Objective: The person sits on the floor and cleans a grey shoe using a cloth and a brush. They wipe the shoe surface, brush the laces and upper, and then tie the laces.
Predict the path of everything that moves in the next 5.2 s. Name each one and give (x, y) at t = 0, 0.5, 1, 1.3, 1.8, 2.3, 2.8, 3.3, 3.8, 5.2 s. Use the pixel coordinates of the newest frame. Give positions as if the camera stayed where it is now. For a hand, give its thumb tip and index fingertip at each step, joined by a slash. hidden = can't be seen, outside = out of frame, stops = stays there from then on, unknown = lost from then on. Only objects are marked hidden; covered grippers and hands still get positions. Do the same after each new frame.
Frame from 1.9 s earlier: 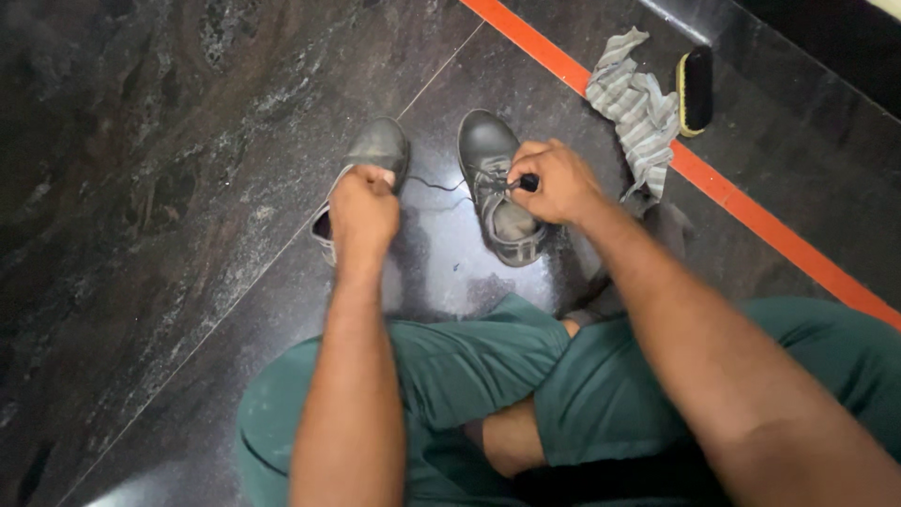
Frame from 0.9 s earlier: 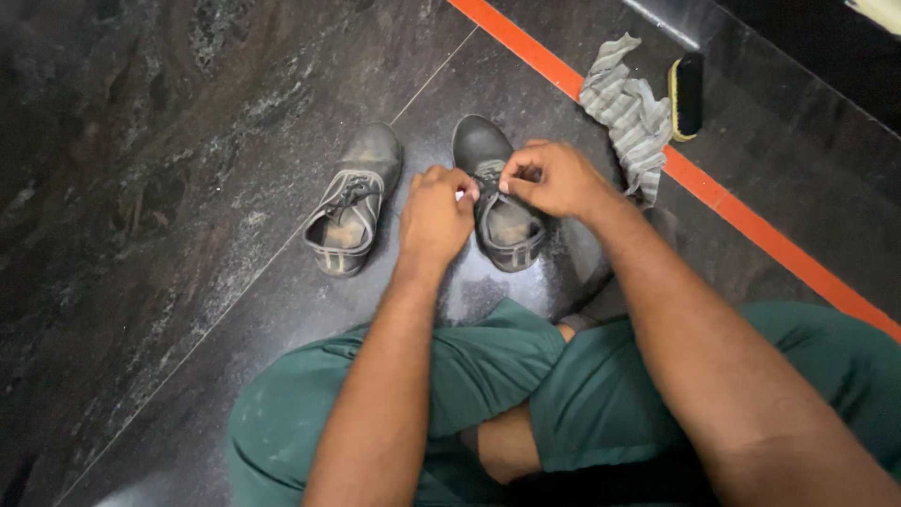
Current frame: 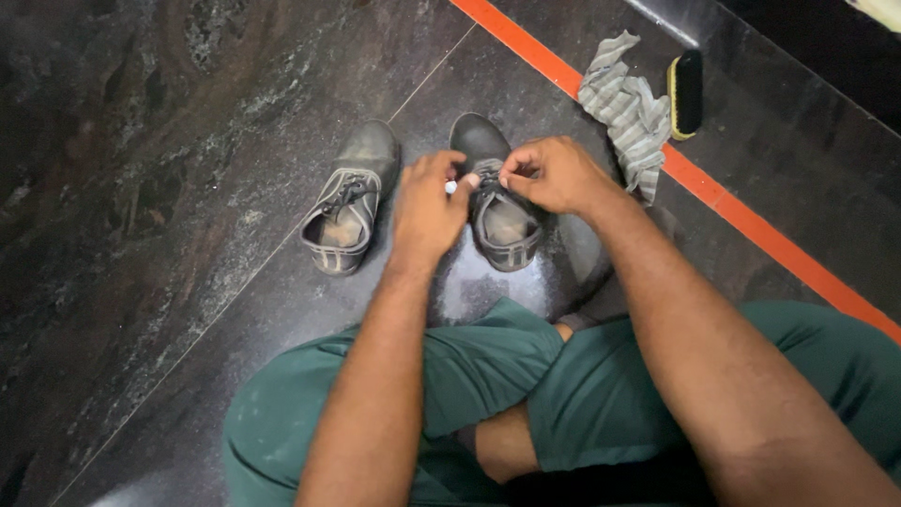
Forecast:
black shoelace: (487, 179) (496, 184) (499, 184) (500, 184) (501, 181) (511, 175) (492, 184) (500, 178) (510, 175) (524, 180)
left hand: (473, 181)/(461, 162) (490, 200)/(486, 180) (490, 201)/(483, 181) (490, 201)/(483, 182) (490, 201)/(483, 179) (491, 200)/(485, 176) (489, 199)/(483, 177) (486, 201)/(482, 179) (485, 196)/(480, 180) (454, 175)/(453, 176)
right hand: (508, 183)/(506, 176) (514, 176)/(512, 175) (514, 178)/(505, 163) (517, 175)/(515, 169) (523, 166)/(525, 164) (552, 135)/(546, 144) (512, 186)/(513, 173) (538, 148)/(533, 150) (555, 139)/(554, 133) (576, 112)/(573, 106)

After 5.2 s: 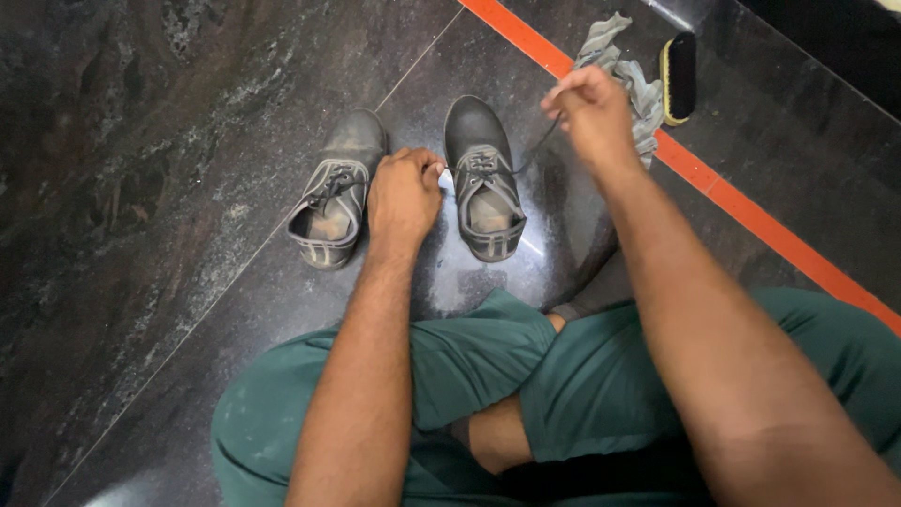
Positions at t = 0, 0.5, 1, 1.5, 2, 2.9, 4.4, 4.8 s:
black shoelace: (510, 169) (475, 167) stops
left hand: (438, 164)/(437, 166) (444, 167)/(441, 165) (457, 167)/(461, 163) (465, 178)/(460, 173) (456, 175)/(460, 169) (458, 178)/(459, 171) (453, 168)/(449, 169) (462, 172)/(464, 166)
right hand: (562, 98)/(559, 92) (490, 168)/(490, 161) (478, 171)/(479, 167) (478, 174)/(475, 173) (475, 177)/(478, 170) (478, 173)/(476, 171) (482, 171)/(480, 168) (483, 176)/(484, 171)

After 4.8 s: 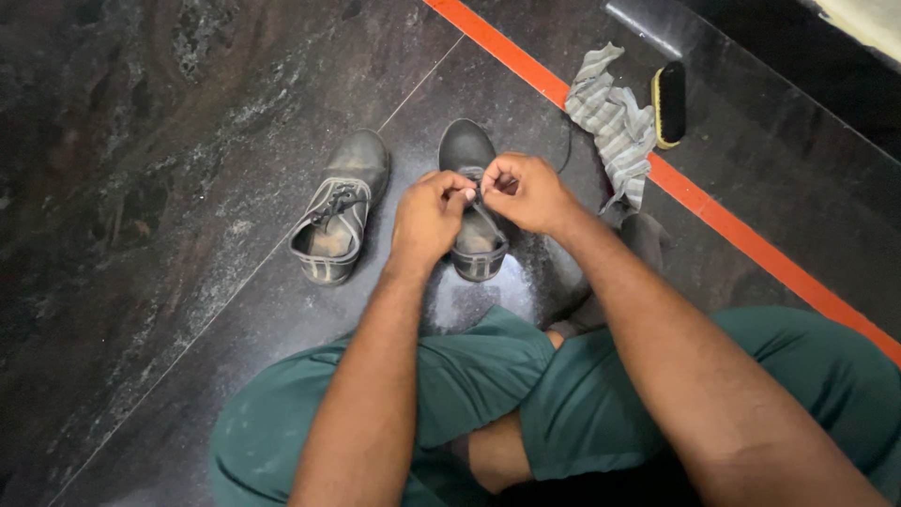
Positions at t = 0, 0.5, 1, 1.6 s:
left hand: (468, 192)/(470, 186) (462, 185)/(463, 185) (451, 187)/(454, 185) (454, 187)/(451, 172)
right hand: (488, 196)/(489, 191) (478, 200)/(477, 184) (521, 139)/(513, 144) (548, 129)/(568, 88)

